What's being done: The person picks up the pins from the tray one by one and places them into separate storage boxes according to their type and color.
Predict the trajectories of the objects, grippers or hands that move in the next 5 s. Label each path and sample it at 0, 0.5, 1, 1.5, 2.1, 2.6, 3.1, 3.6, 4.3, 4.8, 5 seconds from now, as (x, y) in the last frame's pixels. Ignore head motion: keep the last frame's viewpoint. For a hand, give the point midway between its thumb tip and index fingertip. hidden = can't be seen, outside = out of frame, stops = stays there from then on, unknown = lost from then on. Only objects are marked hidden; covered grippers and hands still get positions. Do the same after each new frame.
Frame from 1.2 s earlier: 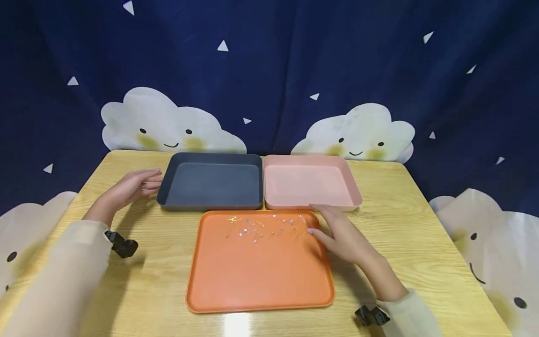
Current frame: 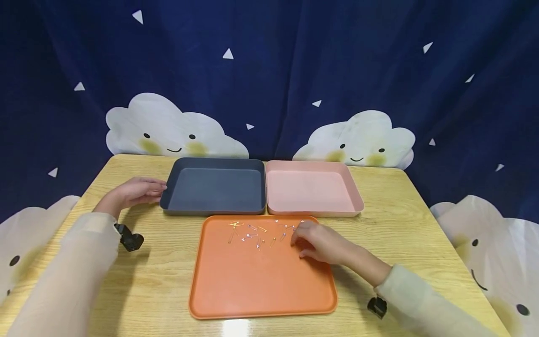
small gold safety pin: hidden hidden hidden (291, 252) (282, 229) (270, 204) (252, 187) (240, 183) (229, 186) (225, 186) (222, 188)
right hand: (298, 250) (300, 250) (300, 249) (290, 251) (281, 223) (269, 199) (252, 183) (241, 180) (230, 182) (227, 183) (227, 179)

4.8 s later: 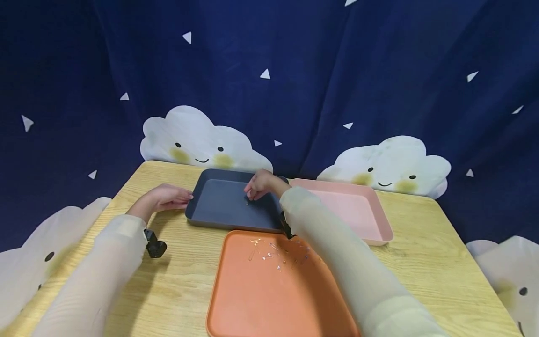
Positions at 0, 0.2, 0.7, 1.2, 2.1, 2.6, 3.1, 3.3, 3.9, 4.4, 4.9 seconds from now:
small gold safety pin: (326, 263) (326, 263) (326, 263) (326, 264) (325, 265) (322, 270) (313, 264) (306, 256) (289, 233) (274, 206) (264, 194)
right hand: (250, 195) (251, 192) (283, 224) (323, 264) (329, 265) (323, 270) (313, 260) (306, 253) (288, 227) (274, 204) (264, 192)

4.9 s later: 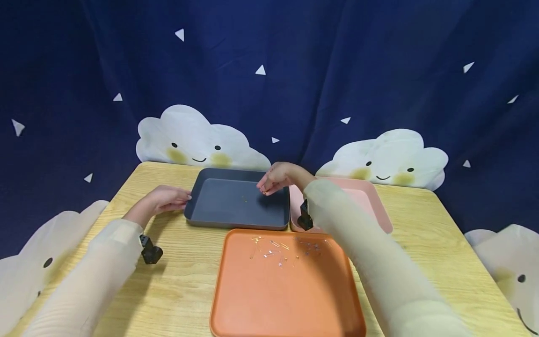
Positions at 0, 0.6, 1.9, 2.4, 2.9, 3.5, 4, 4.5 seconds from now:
small gold safety pin: (263, 192) (255, 193) (252, 198) stops
small gold safety pin: (296, 258) hidden hidden (291, 260) (291, 260) (292, 262) (281, 246) (274, 220)
right hand: (263, 190) (257, 193) (292, 254) (298, 262) (298, 259) (294, 261) (281, 243) (272, 216)

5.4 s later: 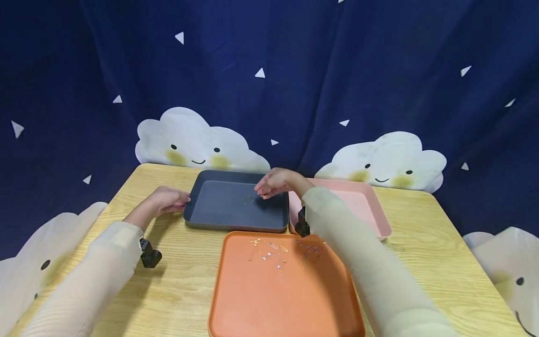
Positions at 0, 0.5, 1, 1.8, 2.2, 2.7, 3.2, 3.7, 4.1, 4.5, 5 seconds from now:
small gold safety pin: (284, 261) (284, 261) (284, 261) (284, 261) hidden hidden hidden (289, 273) (286, 270) (286, 269) (290, 268)
right hand: (260, 192) (255, 192) (256, 193) (264, 217) (276, 252) (290, 274) (295, 276) (298, 277) (295, 273) (291, 270) (291, 268)

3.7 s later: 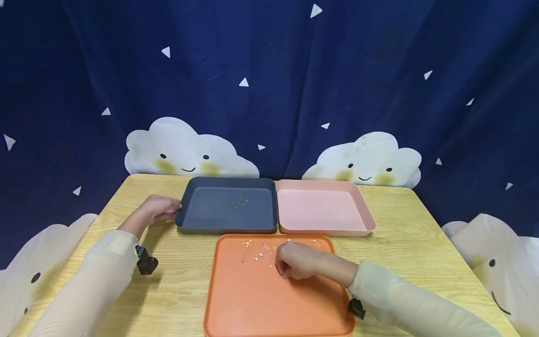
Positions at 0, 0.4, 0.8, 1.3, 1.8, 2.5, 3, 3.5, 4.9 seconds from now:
small gold safety pin: (280, 271) (277, 268) (277, 266) (280, 265) (273, 255) (260, 226) (250, 208) (248, 198) (241, 198)
right hand: (288, 273) (285, 269) (281, 266) (282, 265) (271, 251) (258, 222) (251, 209) (249, 196) (252, 212)

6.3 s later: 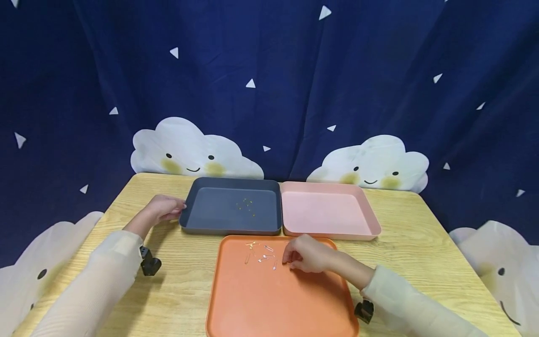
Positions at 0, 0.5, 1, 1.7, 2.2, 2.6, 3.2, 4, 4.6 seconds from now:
gold safety pin: (286, 264) (286, 263) (282, 260) (290, 257) (283, 248) (276, 235) (260, 210) (257, 203) (256, 199)
right hand: (290, 264) (289, 264) (288, 259) (288, 253) (281, 245) (274, 233) (260, 208) unknown

